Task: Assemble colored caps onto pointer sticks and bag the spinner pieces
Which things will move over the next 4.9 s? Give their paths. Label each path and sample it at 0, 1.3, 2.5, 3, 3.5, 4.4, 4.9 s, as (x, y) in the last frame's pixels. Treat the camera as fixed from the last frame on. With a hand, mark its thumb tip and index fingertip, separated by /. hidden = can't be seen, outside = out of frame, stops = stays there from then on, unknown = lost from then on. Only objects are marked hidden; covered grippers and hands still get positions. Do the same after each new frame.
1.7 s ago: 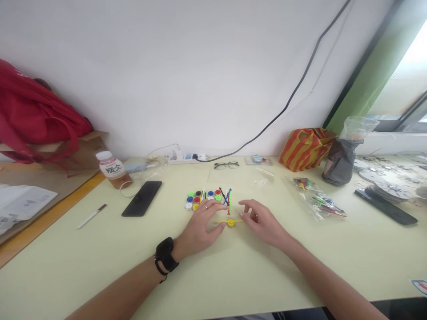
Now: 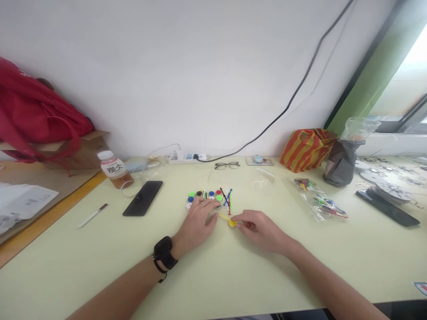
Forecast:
yellow spinner: (232, 223) (269, 208) stops
black cap: (218, 207) (228, 215) (229, 217) (231, 215) (233, 218) stops
black pointer stick: (225, 196) (224, 195) (228, 196) (235, 210) (237, 207) (232, 217) (234, 219)
left hand: (216, 214)/(223, 206) (225, 224)/(233, 223) (225, 225)/(232, 224) (224, 228)/(233, 221) (223, 222)/(231, 214) (223, 218)/(230, 215) (226, 228)/(236, 224)
right hand: (240, 226)/(230, 225) (234, 218)/(223, 207) (236, 217)/(231, 211) (242, 213)/(237, 215) (244, 211)/(244, 213) (237, 214)/(236, 214) (234, 217)/(233, 218)

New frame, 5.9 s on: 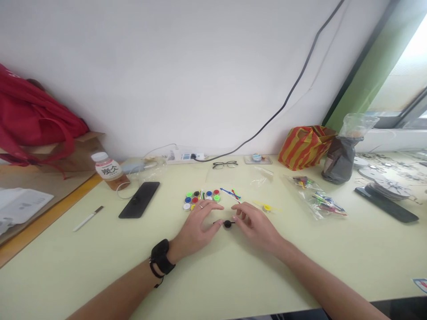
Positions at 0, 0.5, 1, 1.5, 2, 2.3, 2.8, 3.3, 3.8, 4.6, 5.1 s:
black cap: (228, 224) (228, 224) (228, 224) (228, 230) (228, 222) (225, 217) (226, 218) (227, 219) (227, 220) (238, 226) (266, 209)
black pointer stick: (229, 223) (227, 223) (227, 223) (228, 231) (226, 224) (228, 221) (228, 220) (229, 222) (229, 222) (239, 226) (263, 205)
left hand: (220, 219)/(225, 212) (208, 204)/(213, 201) (207, 204)/(212, 200) (209, 207)/(215, 205) (224, 216)/(231, 213) (226, 221)/(227, 215) (225, 222)/(223, 216) (226, 223)/(225, 217) (226, 222)/(224, 217) (223, 220)/(224, 217) (209, 209)/(214, 203)
right hand: (237, 218)/(232, 211) (238, 211)/(243, 223) (236, 216)/(240, 224) (235, 225)/(231, 223) (236, 223)/(229, 222) (237, 225)/(232, 201) (242, 213)/(250, 227) (235, 227)/(229, 212) (235, 222)/(242, 229) (241, 228)/(248, 232) (268, 208)/(265, 205)

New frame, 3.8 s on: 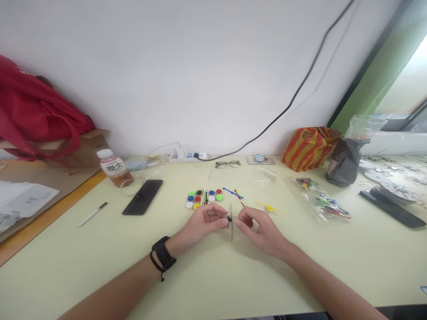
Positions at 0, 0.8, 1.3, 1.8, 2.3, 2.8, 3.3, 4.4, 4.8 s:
black cap: (230, 220) (240, 225) (268, 209) (268, 205) stops
black pointer stick: (232, 221) (241, 225) (265, 206) (270, 204) stops
white cap: (211, 198) (211, 198) (214, 202) (217, 205) (233, 218) stops
white pointer stick: hidden hidden hidden hidden (230, 209) (235, 212) (231, 215) (233, 217) (233, 219)
left hand: (228, 222)/(226, 216) (226, 220)/(226, 216) (212, 208)/(217, 202) (216, 213)/(220, 210) (226, 234)/(237, 222) (226, 232)/(239, 222) (226, 223)/(230, 204) (227, 229)/(238, 222) (226, 227)/(236, 223)
right hand: (237, 222)/(244, 229) (244, 228)/(251, 232) (270, 208)/(268, 206) (243, 219)/(239, 214) (242, 222)/(236, 222) (242, 218)/(239, 222) (240, 220)/(237, 216) (237, 217)/(238, 215) (238, 218)/(238, 221)

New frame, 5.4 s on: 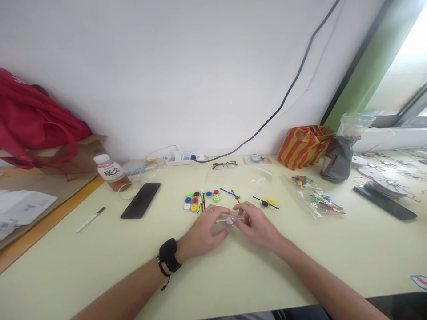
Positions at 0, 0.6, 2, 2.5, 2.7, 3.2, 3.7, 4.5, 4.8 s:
white cap: (230, 221) (228, 221) (233, 226) (240, 220) (256, 203) hidden hidden hidden hidden
white pointer stick: (230, 219) (228, 220) (230, 230) (235, 218) (250, 202) hidden hidden hidden hidden
green cap: (216, 198) (216, 198) (216, 200) (220, 219) (225, 222) (229, 220) (231, 212) (236, 220) (235, 222)
green pointer stick: (236, 196) (236, 196) (236, 196) (236, 196) (236, 196) (236, 196) (243, 202) (248, 205) (252, 208)
left hand: (227, 229)/(232, 217) (220, 215)/(223, 205) (216, 211)/(223, 204) (220, 220)/(227, 221) (222, 224)/(230, 223) (223, 227)/(232, 222) (227, 232)/(236, 219) (228, 239)/(238, 226) (228, 239)/(239, 221)
right hand: (235, 219)/(233, 212) (243, 202)/(261, 219) (235, 227)/(231, 228) (244, 221)/(242, 223) (253, 206)/(250, 207) (256, 203)/(253, 205) (247, 209)/(254, 219) (254, 207)/(251, 213) (255, 203)/(252, 208)

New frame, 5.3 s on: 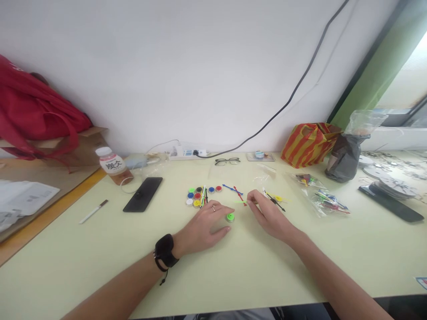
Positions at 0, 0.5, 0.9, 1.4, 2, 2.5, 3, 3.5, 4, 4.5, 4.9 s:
green pointer stick: (248, 204) (236, 213) (231, 214) stops
left hand: (228, 228)/(237, 215) (227, 215)/(229, 215) (224, 214)/(233, 214) (222, 215)/(232, 217) (222, 219)/(232, 216) (217, 207)/(224, 201) (217, 207)/(225, 202) (214, 204)/(221, 200) (213, 202)/(218, 199) (209, 195)/(215, 193) (220, 190)/(223, 190)
right hand: (252, 202)/(251, 207) (237, 213)/(234, 217) (241, 217)/(239, 212) (240, 214)/(240, 216) (241, 214)/(241, 216) (245, 200)/(259, 224) (247, 201)/(242, 207) (247, 198)/(241, 202) (245, 195)/(239, 199) (249, 193)/(245, 198) (252, 190)/(250, 196)

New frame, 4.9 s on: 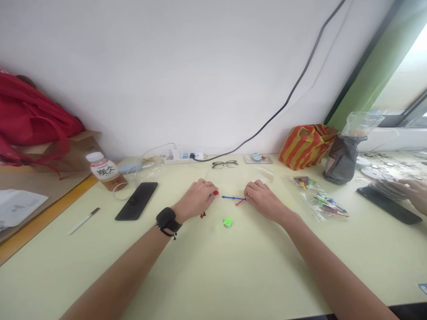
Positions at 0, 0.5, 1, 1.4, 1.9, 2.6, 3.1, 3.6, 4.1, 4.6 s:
green cap: (228, 222) (228, 222) (232, 223) (257, 209) (260, 204) stops
green pointer stick: (228, 221) (228, 221) (230, 230) (257, 209) (260, 203) stops
red cap: (216, 193) (216, 188) (214, 187) (224, 199) (222, 213) (222, 215) (223, 216) (223, 218) (224, 219) (223, 213)
red pointer stick: (242, 201) (245, 191) (226, 221) (251, 208) (228, 210) (219, 216) (229, 216) (224, 219) (220, 223) (224, 215)
left hand: (217, 196)/(220, 196) (218, 190)/(220, 190) (218, 190)/(214, 188) (231, 206)/(229, 200) (228, 225)/(229, 211) (228, 222)/(231, 213) (229, 221)/(231, 217) (229, 222)/(230, 222) (226, 218)/(228, 218) (224, 215)/(223, 209)
right hand: (250, 195)/(248, 201) (250, 195)/(251, 201) (231, 225)/(226, 224) (259, 212)/(255, 213) (241, 217)/(226, 213) (232, 216)/(224, 214) (230, 220)/(232, 222) (231, 220)/(231, 225) (231, 217)/(230, 220) (234, 216)/(232, 193)

